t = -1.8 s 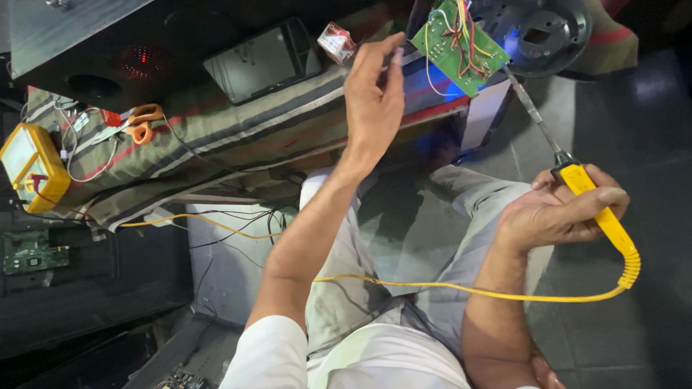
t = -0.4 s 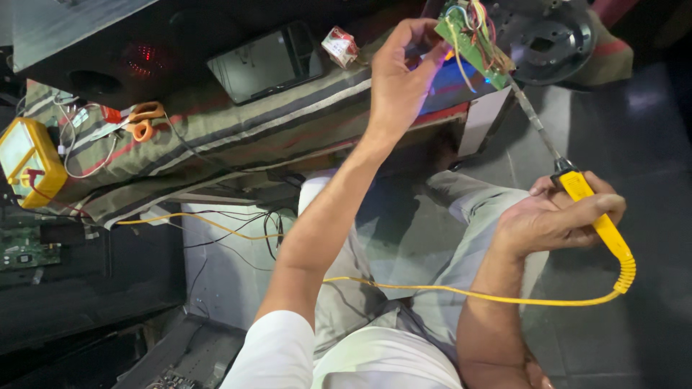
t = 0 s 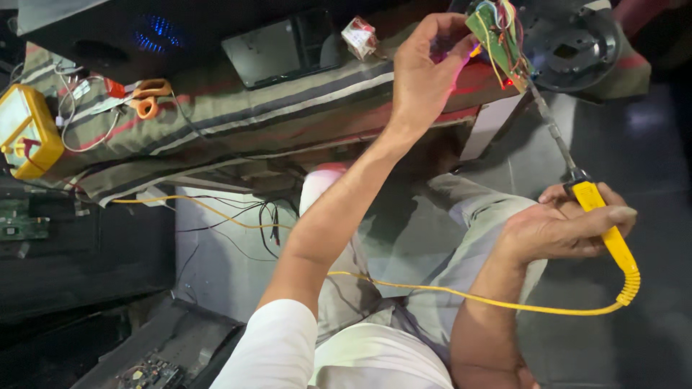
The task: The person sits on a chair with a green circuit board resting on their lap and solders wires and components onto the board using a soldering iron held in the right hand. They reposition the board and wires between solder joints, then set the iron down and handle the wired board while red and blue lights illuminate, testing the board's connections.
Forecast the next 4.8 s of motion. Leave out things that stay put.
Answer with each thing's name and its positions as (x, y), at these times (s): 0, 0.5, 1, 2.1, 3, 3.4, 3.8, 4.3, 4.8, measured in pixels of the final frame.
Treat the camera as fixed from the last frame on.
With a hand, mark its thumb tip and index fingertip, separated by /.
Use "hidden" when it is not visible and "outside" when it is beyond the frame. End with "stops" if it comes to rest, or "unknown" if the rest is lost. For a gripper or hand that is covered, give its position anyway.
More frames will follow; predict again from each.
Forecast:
green circuit board with colored wires: (498, 45) (494, 46) (494, 46) (491, 50) (491, 51) (490, 52) (484, 52) (497, 52) (501, 55)
left hand: (476, 38)/(471, 24) (469, 40)/(468, 28) (462, 38)/(465, 30) (457, 40)/(462, 31) (460, 47)/(466, 31) (460, 48)/(462, 31) (450, 47)/(454, 18) (480, 87)/(499, 64) (491, 88)/(510, 71)
right hand: (631, 217)/(605, 196) (624, 216)/(600, 196) (629, 216)/(602, 197) (629, 218)/(602, 199) (629, 219)/(602, 200) (627, 221)/(601, 200) (629, 220)/(601, 199) (622, 219)/(600, 202) (617, 213)/(594, 209)

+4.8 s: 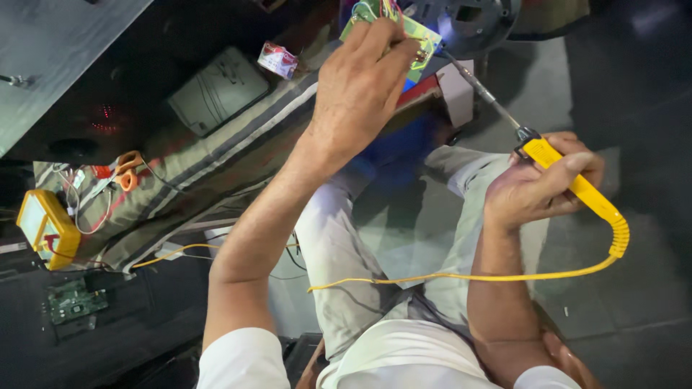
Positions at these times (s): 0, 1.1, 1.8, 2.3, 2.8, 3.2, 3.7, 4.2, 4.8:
yellow soldering iron: (538, 150) (522, 146) (519, 145) (513, 149) (513, 150) (511, 151) (510, 153) (520, 153) (522, 152)
left hand: (404, 70)/(414, 48) (401, 71)/(407, 53) (399, 73)/(409, 51) (400, 75)/(408, 54) (404, 75)/(404, 59) (399, 78)/(405, 60) (400, 75)/(404, 61) (402, 53)/(407, 36) (400, 66)/(413, 36)
right hand: (581, 156)/(563, 156) (559, 147)/(548, 143) (555, 148)/(544, 142) (546, 151)/(541, 148) (544, 152)/(537, 147) (544, 154)/(535, 149) (543, 156)/(533, 154) (556, 156)/(542, 157) (561, 154)/(549, 153)

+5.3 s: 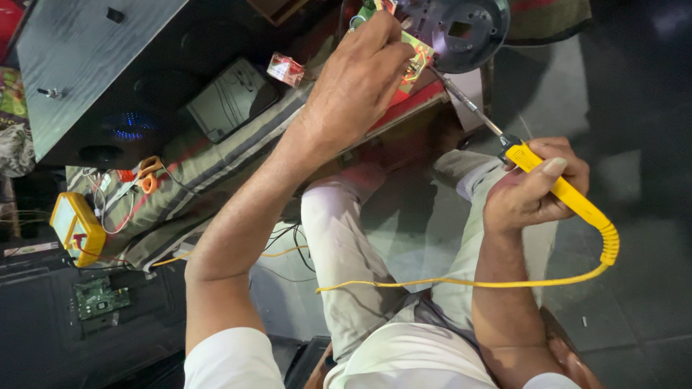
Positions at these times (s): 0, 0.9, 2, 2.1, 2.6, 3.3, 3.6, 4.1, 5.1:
yellow soldering iron: (520, 156) (528, 145) (514, 142) (513, 142) (512, 141) (508, 140) (505, 140) (504, 140) (500, 139)
left hand: (405, 69)/(408, 55) (404, 53)/(412, 38) (402, 51)/(409, 37) (402, 52)/(409, 37) (404, 52)/(411, 35) (402, 50)/(409, 31) (403, 47)/(405, 31) (398, 53)/(400, 38) (400, 45)/(404, 26)
right hand: (558, 157)/(547, 156) (563, 151)/(552, 139) (542, 152)/(538, 139) (543, 153)/(536, 139) (538, 153)/(534, 137) (534, 153)/(531, 136) (533, 152)/(531, 136) (529, 153)/(527, 137) (522, 156)/(524, 136)

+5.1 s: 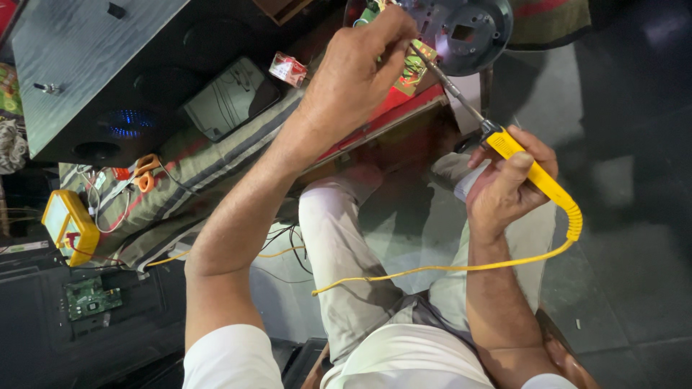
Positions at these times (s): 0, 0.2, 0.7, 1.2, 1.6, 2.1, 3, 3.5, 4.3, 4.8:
yellow soldering iron: (501, 142) (516, 142) (546, 140) (533, 156) (524, 156) (520, 157) (510, 156) (508, 156) (506, 153) (517, 157)
left hand: (404, 47)/(409, 28) (405, 32)/(402, 16) (403, 70)/(408, 53) (402, 81)/(408, 64) (406, 75)/(420, 60) (402, 70)/(399, 65) (404, 67)/(399, 57) (398, 70)/(402, 59) (394, 74)/(401, 65) (400, 67)/(399, 54)
right hand: (523, 159)/(524, 140) (542, 157)/(535, 138) (574, 163)/(565, 137) (574, 164)/(558, 157) (559, 159)/(546, 157) (555, 160)/(545, 157) (544, 157)/(531, 154) (540, 157)/(531, 151) (536, 157)/(529, 149) (554, 162)/(542, 155)

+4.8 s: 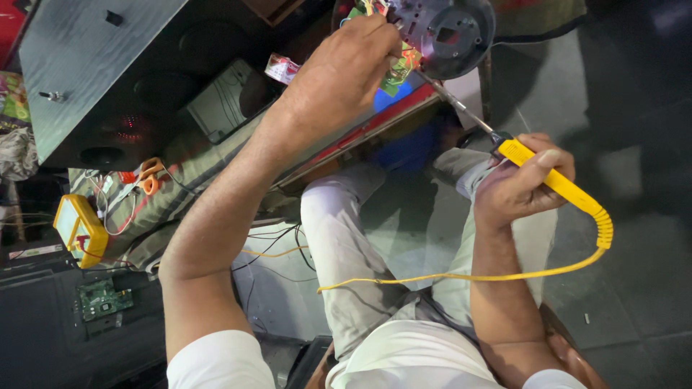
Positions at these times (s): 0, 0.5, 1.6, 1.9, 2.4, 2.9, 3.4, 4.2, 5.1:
yellow soldering iron: (514, 150) (574, 67) (457, 18) (459, 16) (462, 14) (459, 19) (462, 23) (453, 30) (453, 29)
left hand: (392, 64)/(389, 51) (395, 53)/(388, 44) (398, 53)/(389, 43) (400, 54)/(389, 44) (404, 56)/(397, 42) (403, 62)/(396, 51) stops
right hand: (551, 155)/(539, 148) (543, 87)/(563, 68) (426, 51)/(429, 33) (425, 51)/(432, 30) (426, 52)/(435, 32) (420, 53)/(436, 38) (423, 54)/(435, 41) (421, 54)/(426, 46) (419, 57)/(427, 49)

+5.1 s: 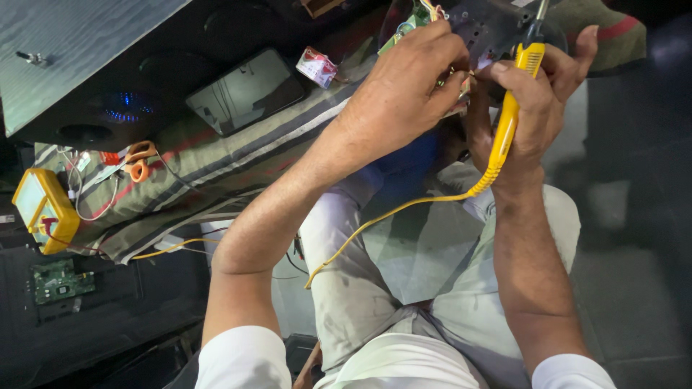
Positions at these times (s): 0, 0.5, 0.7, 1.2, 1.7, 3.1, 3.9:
left hand: (462, 80)/(456, 64) (453, 73)/(460, 36) (443, 63)/(458, 29) (455, 82)/(456, 64) (453, 77)/(450, 68) (441, 65)/(448, 52) (439, 81)/(455, 66)

